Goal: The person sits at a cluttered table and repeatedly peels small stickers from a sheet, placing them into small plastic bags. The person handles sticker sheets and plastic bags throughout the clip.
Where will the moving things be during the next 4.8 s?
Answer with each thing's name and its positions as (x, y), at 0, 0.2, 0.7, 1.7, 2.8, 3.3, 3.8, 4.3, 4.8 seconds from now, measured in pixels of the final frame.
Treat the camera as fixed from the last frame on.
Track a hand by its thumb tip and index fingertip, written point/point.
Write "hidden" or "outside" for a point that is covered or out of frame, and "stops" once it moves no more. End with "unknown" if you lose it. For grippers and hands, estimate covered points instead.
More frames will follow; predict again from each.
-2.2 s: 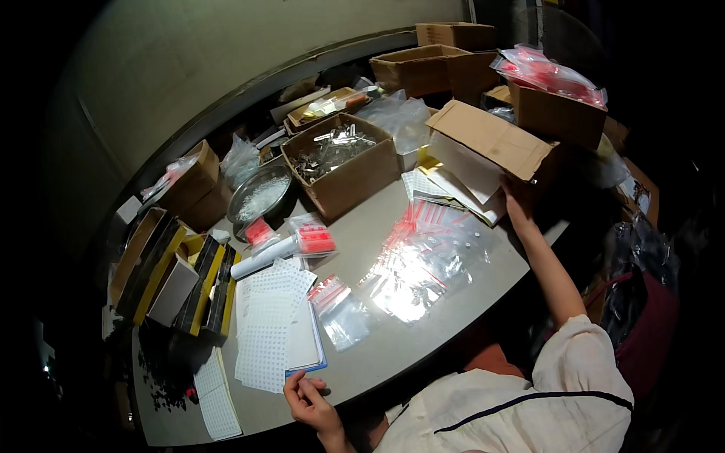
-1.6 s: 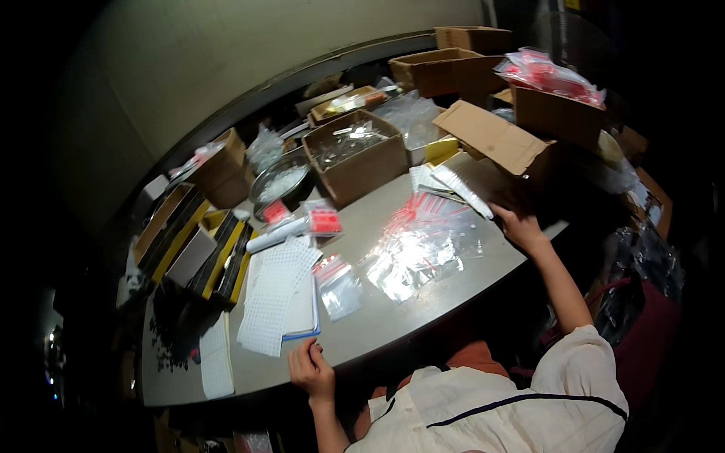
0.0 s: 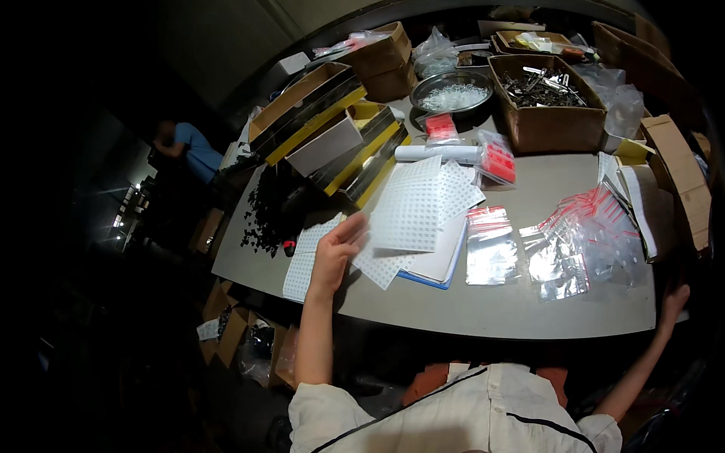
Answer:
white numbered sticker sheet: hidden hidden hidden hidden hidden (386, 211) (341, 296) (495, 293) (497, 317)
white numbered sticker sheet: (381, 251) (382, 245) (356, 235) (406, 224) (408, 215) (414, 204) (411, 238) stops
white numbered sticker sheet: (408, 206) (408, 206) (408, 206) (408, 206) (436, 198) (440, 195) (462, 214) stops
left hand: (357, 241)/(360, 216) (382, 269)/(355, 236) (340, 239)/(347, 231) (396, 280)/(400, 285) (404, 264)/(394, 260) (354, 233)/(361, 224) (293, 299)/(307, 273) (436, 275)/(467, 260) (473, 351)/(480, 325)
right hand: (675, 273)/(680, 255) (681, 271)/(686, 256) (680, 270)/(684, 255) (678, 270)/(685, 257) (677, 271)/(683, 258) (676, 270)/(683, 256) (653, 286)/(654, 268) (537, 315)/(545, 279) (522, 348)/(541, 292)

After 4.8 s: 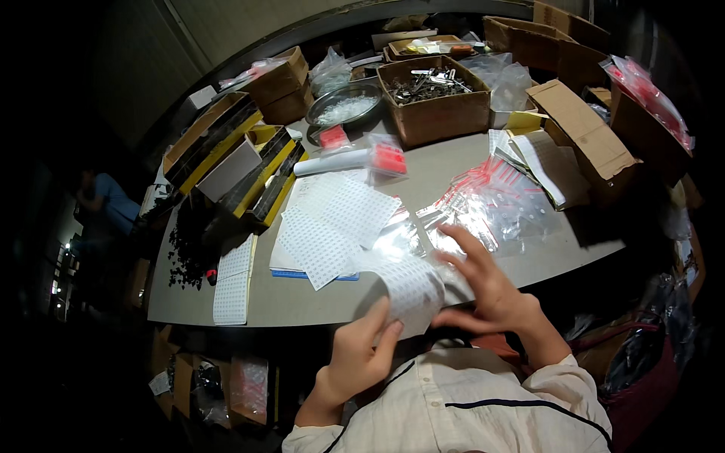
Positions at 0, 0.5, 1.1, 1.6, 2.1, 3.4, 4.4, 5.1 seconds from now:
white numbered sticker sheet: (408, 289) (432, 283) (411, 289) (419, 309) (409, 300) (366, 208) (297, 386) (361, 406)
small open cardboard box of zip bags: (249, 388) (249, 388) (249, 388) (249, 388) (249, 388) hidden (259, 386) (350, 388)
left hand: (395, 326)/(393, 300) (396, 306)/(376, 251) (393, 278)/(395, 255) (398, 285)/(397, 274) (386, 276)/(388, 272) (335, 199)/(336, 196) (293, 387)/(292, 384) (396, 417)/(398, 411)
right hand: (442, 311)/(439, 251) (438, 294)/(443, 242) (424, 297)/(426, 255) (426, 293)/(425, 282) (437, 278)/(431, 266) (612, 448)/(610, 436) (420, 326)/(400, 328) (399, 356)/(386, 329)

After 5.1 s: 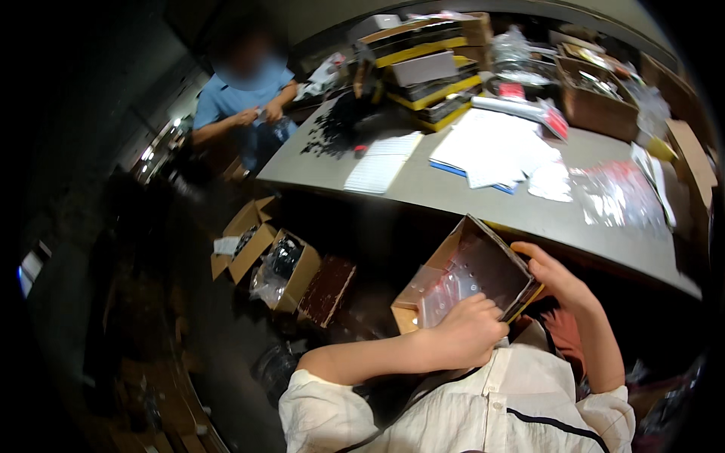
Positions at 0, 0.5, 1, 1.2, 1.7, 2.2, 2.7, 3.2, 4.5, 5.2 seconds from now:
white numbered sticker sheet: (440, 329) (544, 367) (526, 281) (546, 271) (564, 257) (554, 252) (537, 224) (534, 224) (565, 257) (553, 249)
small open cardboard box of zip bags: (464, 285) (552, 309) (558, 306) stops
small clear zip bag: hidden hidden hidden hidden hidden (605, 202) (605, 223) (586, 251) hidden hidden
small clear zip bag: hidden hidden hidden hidden hidden hidden hidden (582, 192) (619, 219) (615, 220)
left hand: (485, 342)/(489, 336) (536, 365)/(544, 360) (518, 252)/(522, 243) (533, 250)/(537, 243) (556, 243)/(559, 237) (545, 229)/(546, 226) (522, 201)/(525, 199) (522, 201)/(524, 199) (548, 244)/(551, 239) (538, 223)/(539, 220)
right hand: (528, 268)/(517, 250) (597, 330)/(598, 302) (596, 332)/(599, 308) (614, 303)/(628, 284) (585, 257)/(588, 240) (581, 246)/(583, 237) (604, 231)/(610, 230) (590, 201)/(591, 192) (596, 261)/(597, 242) (616, 240)/(617, 235)

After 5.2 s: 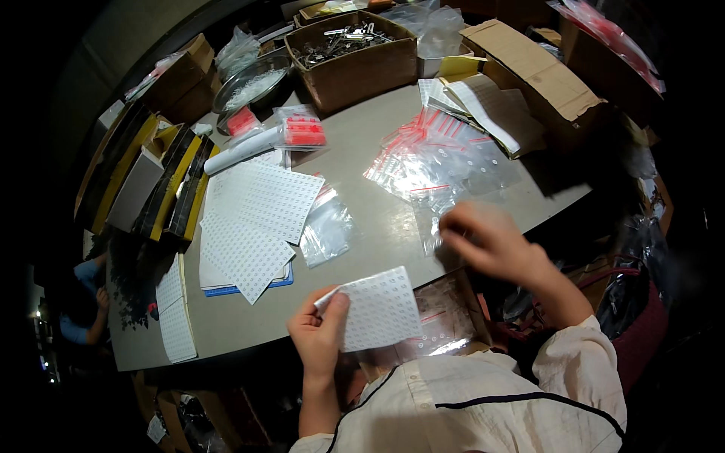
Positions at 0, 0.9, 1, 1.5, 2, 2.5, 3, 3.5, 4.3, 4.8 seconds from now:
white numbered sticker sheet: (376, 309) (349, 300) (350, 299) (350, 302) (364, 312) (409, 334) (403, 341) (380, 339) (364, 337) (381, 334)
small clear zip bag: (436, 226) (437, 250) hidden hidden hidden hidden hidden hidden hidden hidden
small clear zip bag: hidden (407, 224) (407, 224) (417, 235) (406, 245) (394, 254) (394, 254) (397, 266) hidden hidden
small clear zip bag: hidden hidden hidden hidden hidden (422, 216) (422, 216) (422, 216) (414, 248) (408, 245)
left hand: (341, 297)/(342, 287) (309, 290)/(313, 284) (309, 290)/(313, 282) (312, 290)/(313, 282) (327, 302)/(328, 292) (383, 319)/(386, 305) (384, 314)/(388, 305) (342, 321)/(354, 316) (322, 315)/(329, 308) (338, 316)/(354, 311)
right hand: (449, 243)/(449, 234) (440, 273)/(441, 246) (443, 249)/(438, 227) (446, 235)/(451, 215) (433, 249)/(441, 202) (428, 307)/(415, 293) (425, 316)/(412, 306) (422, 269)/(430, 256) (440, 255)/(451, 218) (450, 303)/(441, 274)

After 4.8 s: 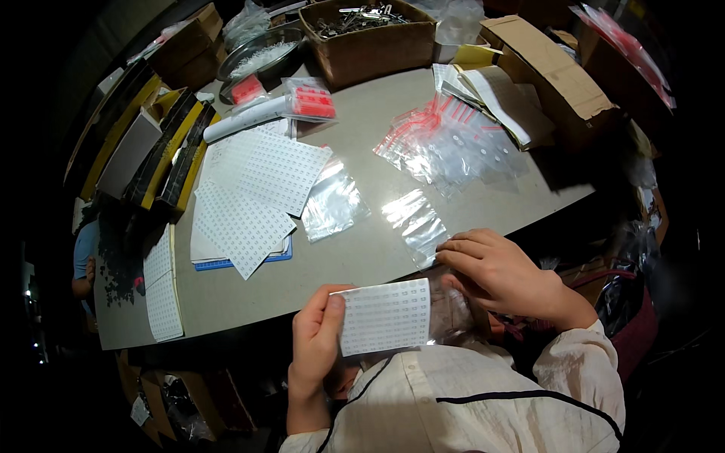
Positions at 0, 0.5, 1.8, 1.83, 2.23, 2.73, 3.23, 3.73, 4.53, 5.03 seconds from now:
white numbered sticker sheet: (383, 317) (414, 330) (353, 310) (354, 310) (358, 310) (394, 326) (414, 329) (413, 339) (349, 295) (351, 287)
small clear zip bag: hidden hidden (434, 198) (431, 200) (410, 241) hidden hidden hidden hidden hidden
small clear zip bag: hidden hidden hidden hidden (437, 175) (437, 175) (437, 175) (437, 175) (420, 223) hidden
left hand: (338, 296)/(355, 292) (388, 296)/(392, 295) (289, 289)/(311, 296) (291, 290)/(312, 295) (299, 290)/(318, 292) (360, 295)/(356, 299) (378, 296)/(381, 292) (373, 295)/(378, 295) (288, 278)/(299, 277) (288, 278)/(298, 275)
right hand: (454, 288)/(447, 258) (424, 297)/(410, 283) (437, 270)/(437, 238) (438, 270)/(436, 241) (440, 253)/(425, 229) (415, 296)/(410, 267) (398, 298)/(394, 281) (400, 309)/(393, 295) (442, 222)/(444, 207) (450, 207)/(457, 182)

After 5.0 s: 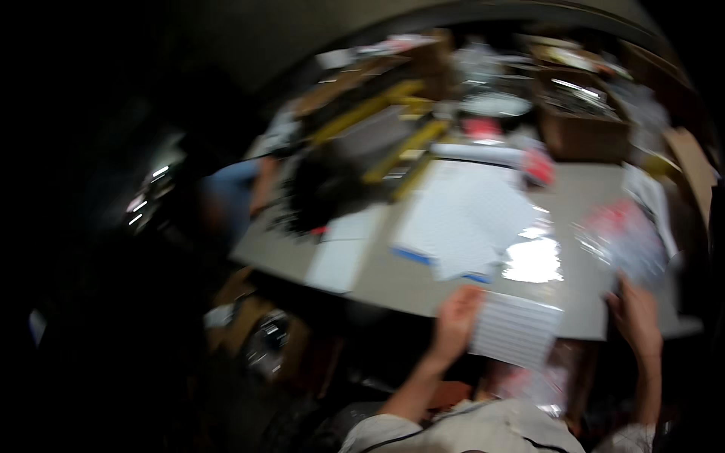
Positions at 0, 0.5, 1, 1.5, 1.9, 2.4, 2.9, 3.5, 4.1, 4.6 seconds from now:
white numbered sticker sheet: (514, 330) (515, 332) (516, 338) (512, 344) (501, 342) (506, 343) (516, 343) (548, 351) (561, 357) (567, 343)
small clear zip bag: hidden hidden (607, 281) (608, 288) (600, 293) (593, 294) hidden hidden hidden hidden
left hand: (472, 299)/(480, 300) (485, 297)/(492, 302) (490, 301)/(495, 305) (493, 303)/(497, 308) (474, 299)/(479, 305) (478, 302)/(483, 308) (484, 308)/(489, 313) (535, 342)/(533, 331) (543, 338)/(543, 332) (529, 370)/(532, 312)
right hand: (606, 298)/(619, 280) (602, 325)/(610, 295) (590, 348)/(604, 317) (589, 341)/(601, 340) (590, 343)/(597, 326) (609, 298)/(612, 284) (569, 355)/(582, 329) (571, 352)/(576, 320) (581, 351)/(586, 324) (587, 339)/(598, 311)

